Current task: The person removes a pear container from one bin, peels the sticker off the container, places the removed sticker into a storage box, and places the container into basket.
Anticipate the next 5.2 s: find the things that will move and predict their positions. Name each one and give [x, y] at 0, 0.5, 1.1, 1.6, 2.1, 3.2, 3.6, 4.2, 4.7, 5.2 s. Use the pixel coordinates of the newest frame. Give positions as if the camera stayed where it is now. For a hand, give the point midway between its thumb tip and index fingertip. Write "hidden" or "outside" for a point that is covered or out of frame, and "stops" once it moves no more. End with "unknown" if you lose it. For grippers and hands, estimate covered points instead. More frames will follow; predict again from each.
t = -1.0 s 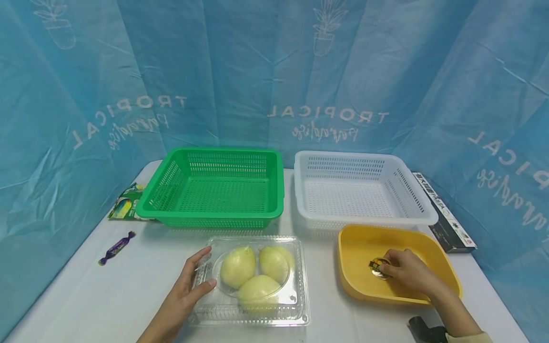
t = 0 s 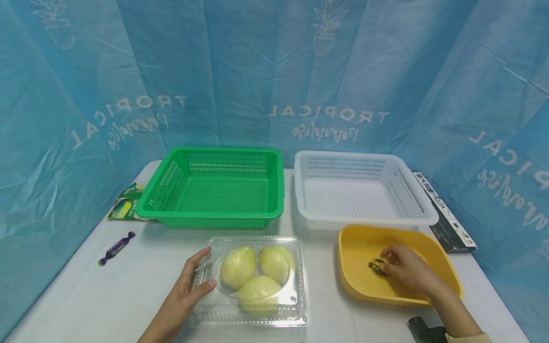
right hand: [372, 261] [374, 254] [385, 244] [400, 231] [413, 214] [416, 200] [413, 202] stops

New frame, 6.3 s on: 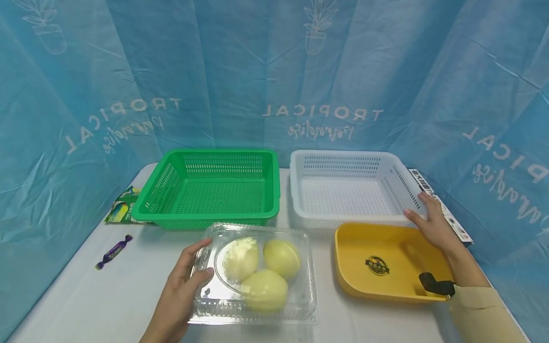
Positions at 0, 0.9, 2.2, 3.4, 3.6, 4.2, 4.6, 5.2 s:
clear plastic container of pears: [256, 272] [283, 229] [322, 181] [340, 178] [342, 181] [343, 184] [343, 188] [346, 191]
left hand: [207, 252] [228, 207] [277, 158] [304, 154] [308, 156] [311, 160] [314, 164] [318, 169]

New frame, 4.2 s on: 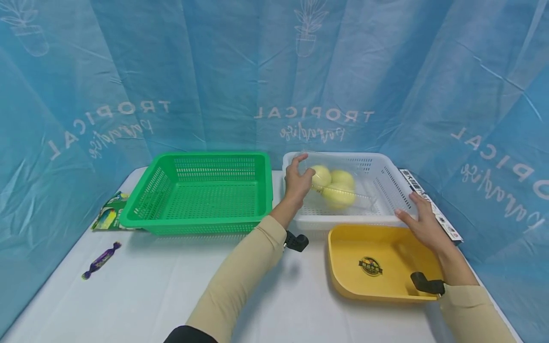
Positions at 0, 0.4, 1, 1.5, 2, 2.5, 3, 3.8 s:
clear plastic container of pears: [335, 186] [335, 189] [339, 192] [344, 193] [346, 195] stops
left hand: [303, 162] [307, 166] [311, 170] [313, 177] [314, 182] [315, 183] [316, 186] unknown

